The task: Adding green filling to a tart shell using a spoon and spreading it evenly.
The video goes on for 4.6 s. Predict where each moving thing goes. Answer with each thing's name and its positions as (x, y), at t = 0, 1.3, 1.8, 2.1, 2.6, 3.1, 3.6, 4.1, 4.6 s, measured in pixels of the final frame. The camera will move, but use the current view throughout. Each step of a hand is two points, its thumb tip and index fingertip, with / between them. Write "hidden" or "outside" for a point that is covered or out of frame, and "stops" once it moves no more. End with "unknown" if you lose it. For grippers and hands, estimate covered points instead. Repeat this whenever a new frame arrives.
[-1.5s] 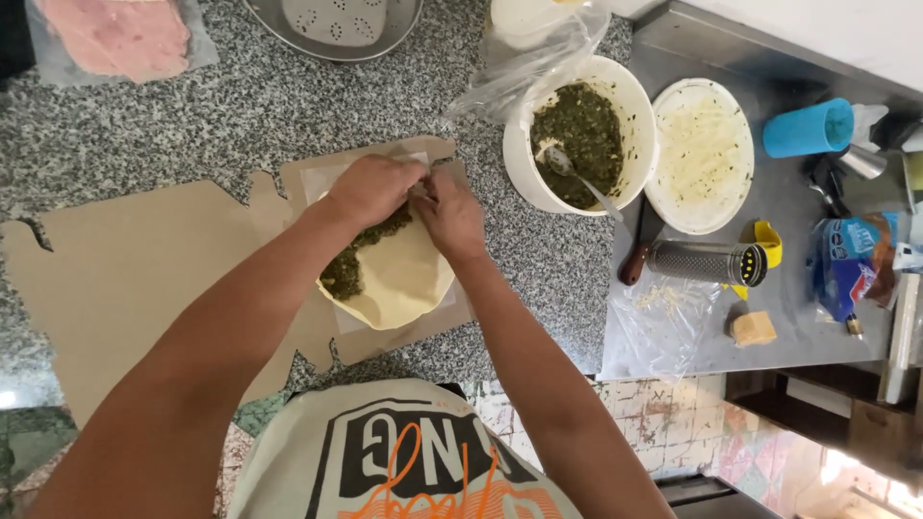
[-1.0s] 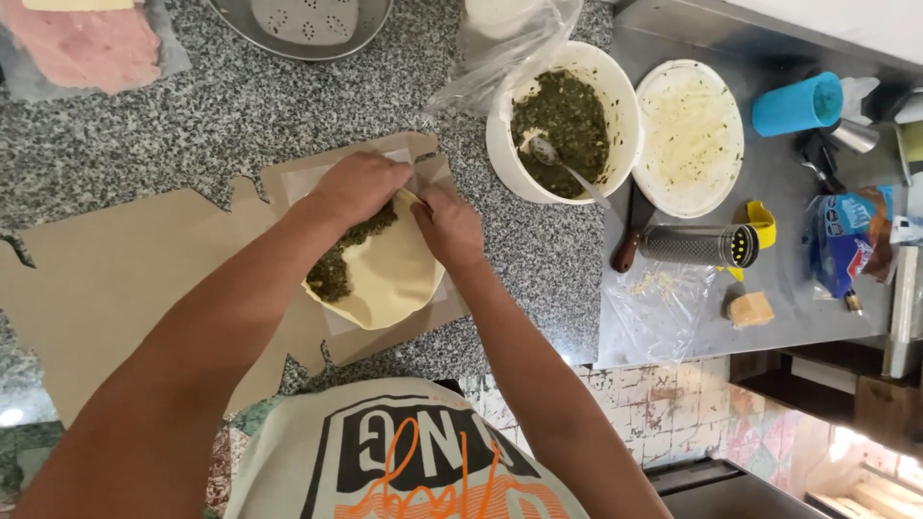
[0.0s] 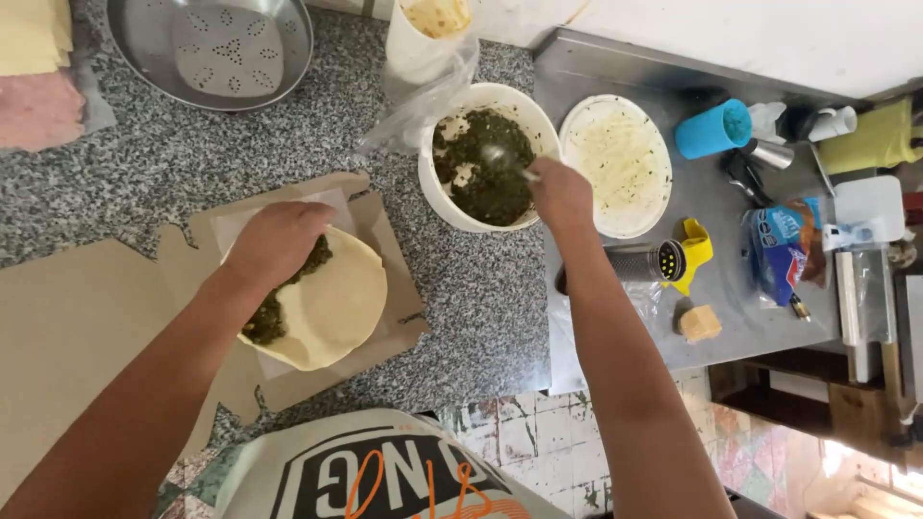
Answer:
metal spoon: (519, 169) (514, 196) (367, 269) (371, 289) (361, 281) (354, 282) (348, 283) (328, 289) (337, 303)
left hand: (322, 227)/(325, 216) (279, 382)/(282, 357) (243, 370)/(247, 347) (222, 366)/(227, 348) (215, 355)/(214, 338) (208, 351)/(207, 338) (206, 331)/(207, 315) (213, 314)/(211, 296) (217, 313)/(215, 294)
right hand: (531, 186)/(529, 174) (530, 217)/(526, 201) (389, 296)/(375, 275) (391, 305)/(380, 292) (371, 308)/(365, 291) (362, 313)/(353, 292) (357, 310)/(349, 293) (345, 312)/(337, 302) (355, 322)/(347, 308)

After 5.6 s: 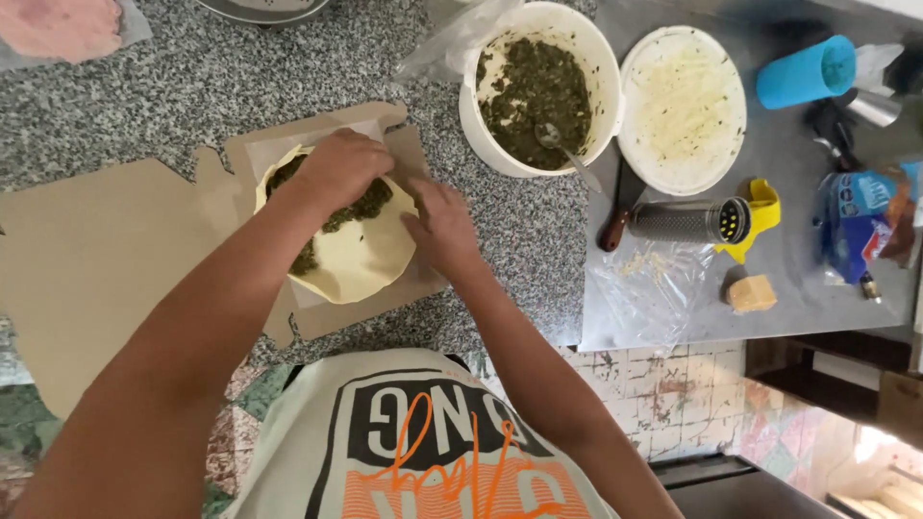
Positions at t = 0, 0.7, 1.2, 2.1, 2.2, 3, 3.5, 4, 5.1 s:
left hand: (381, 165)/(377, 169) (378, 167)/(386, 168) (371, 191)/(378, 182) (388, 188)/(371, 188) (388, 193)/(371, 188) (388, 199)/(384, 200) (388, 207)/(378, 204) (396, 212)/(387, 205) (393, 204)/(389, 205)
right hand: (405, 216)/(409, 181) (381, 193)/(379, 187) (387, 193)/(392, 191) (394, 221)/(403, 207) (394, 222)/(404, 207) (388, 214)/(406, 215) (412, 215)/(417, 211) (397, 209)/(408, 210) (400, 238)/(410, 230)

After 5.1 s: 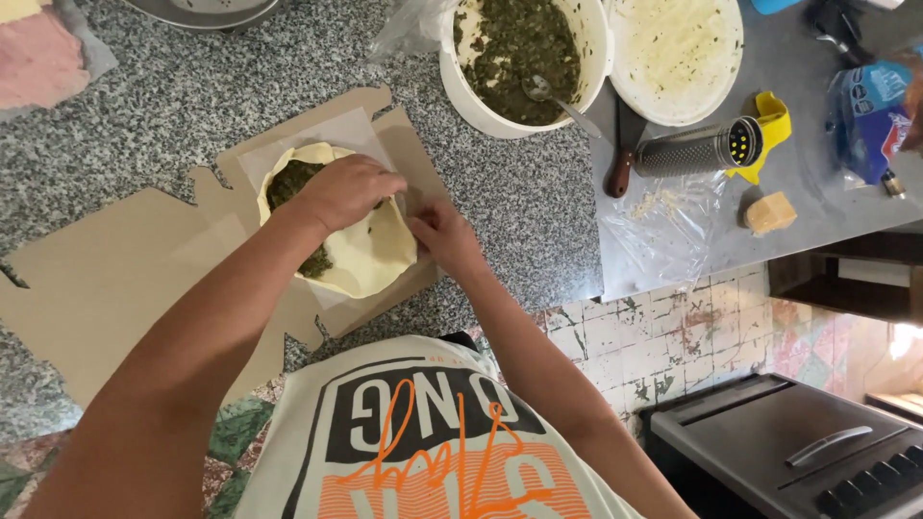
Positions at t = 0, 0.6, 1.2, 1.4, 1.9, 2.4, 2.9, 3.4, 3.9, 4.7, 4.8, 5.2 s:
metal spoon: (561, 105) (561, 105) (561, 105) (561, 105) (561, 105) (553, 91) (551, 77) (537, 107) (562, 79) (312, 245) (283, 254) (301, 279)
pastry tart shell with green filling: (342, 232) (342, 228) (341, 229) (344, 230) (343, 226) (328, 216) stops
left hand: (396, 190)/(392, 191) (399, 196)/(384, 195) (397, 197)/(387, 191) (403, 191)/(390, 191) (390, 199)/(390, 195) (389, 221)/(387, 213) (366, 327)/(372, 308) (386, 317)/(386, 308) (387, 319)/(386, 300) (249, 340)/(245, 339) (247, 337)/(241, 332) (261, 303)/(254, 310)
right hand: (410, 222)/(418, 212) (410, 217)/(414, 204) (416, 244)/(419, 244) (420, 243)/(422, 240) (456, 214)/(457, 208) (561, 100)/(573, 98) (570, 90)/(563, 87) (546, 111)/(537, 106) (576, 87)/(565, 78) (356, 249)/(327, 245) (335, 255)/(312, 250) (322, 281)/(314, 273)

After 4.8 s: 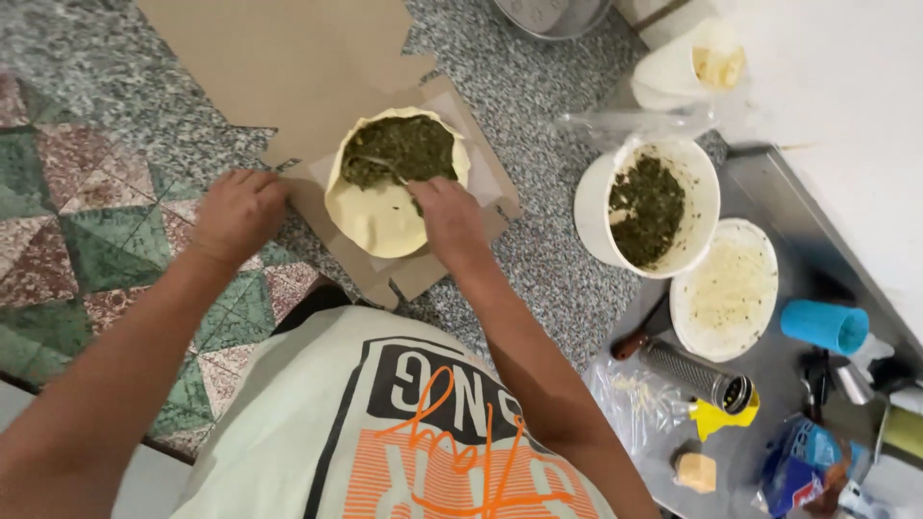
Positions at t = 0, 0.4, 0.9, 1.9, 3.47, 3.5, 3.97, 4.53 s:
metal spoon: (389, 172) (391, 198) (384, 187) (441, 185) (649, 242) stops
pastry tart shell with green filling: (395, 182) (395, 182) (395, 182) (395, 182) (395, 218) (395, 220) (404, 208) (405, 190)
unfolded cardboard pizza box: (329, 95) (329, 95) (329, 95) (329, 95) (337, 117) (339, 118) (426, 118) (486, 128)
square white parchment sheet: (405, 176) (405, 176) (405, 176) (405, 176) (410, 217) (411, 218) (412, 215) (407, 201)
left hand: (286, 199)/(287, 191) (330, 186)/(319, 186) (344, 184)/(342, 183) (344, 180)/(337, 167) (231, 118)/(221, 125) (231, 119)/(224, 127) (327, 50)/(325, 47) (449, 69)/(457, 44)
right hand: (423, 206)/(411, 189) (404, 212)/(400, 203) (396, 206)/(392, 195) (458, 215)/(450, 200) (513, 225)/(503, 223) (513, 228)/(504, 226) (494, 276)/(491, 274) (426, 298)/(430, 304)

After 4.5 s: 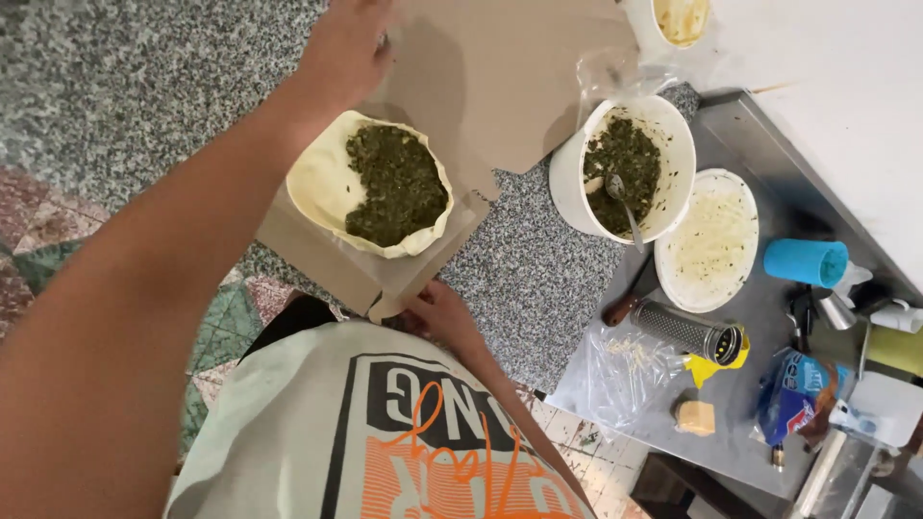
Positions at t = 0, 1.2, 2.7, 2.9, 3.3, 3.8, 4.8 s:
left hand: (391, 55)/(395, 26) (362, 129)/(361, 123) (376, 123)/(364, 128) (376, 125)/(365, 133) (338, 137)/(330, 128) (334, 147)/(334, 135) (332, 137)/(326, 127)
right hand: (405, 300)/(411, 304) (385, 111)/(374, 115) (402, 115)/(395, 109) (403, 113)/(394, 105) (379, 110)/(371, 101) (425, 152)/(421, 136) (388, 104)/(383, 105)

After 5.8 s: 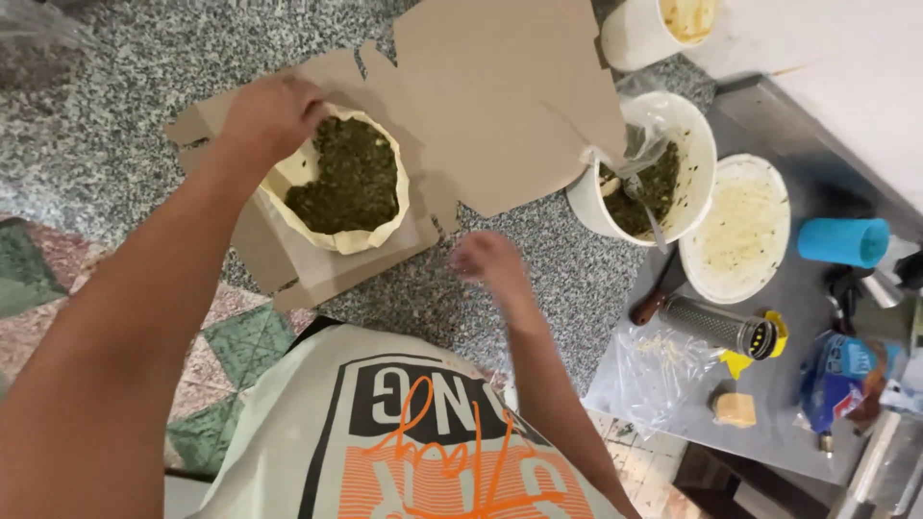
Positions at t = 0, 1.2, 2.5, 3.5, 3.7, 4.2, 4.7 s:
metal spoon: (648, 212) (648, 212) (648, 212) (648, 202) (671, 195) (645, 233) (655, 230)
pastry tart shell with green filling: (336, 177) (328, 194) (324, 186) (317, 188) stops
unfolded cardboard pizza box: (411, 144) (402, 200) stops
square white parchment sheet: (335, 202) (314, 196) stops
clear plastic bag: (637, 144) (581, 302) stops
left hand: (324, 103)/(307, 120) (363, 138)/(350, 140) (361, 133)/(350, 142) (336, 125)/(323, 122) (327, 123)/(307, 118) (318, 120)/(301, 99) (315, 119)/(306, 112)
right hand: (461, 243)/(452, 254) (419, 305)/(425, 302) (374, 153)/(380, 140) (651, 218)/(662, 228) (681, 215)/(677, 203) (662, 242)/(647, 239) (677, 251)/(662, 240)

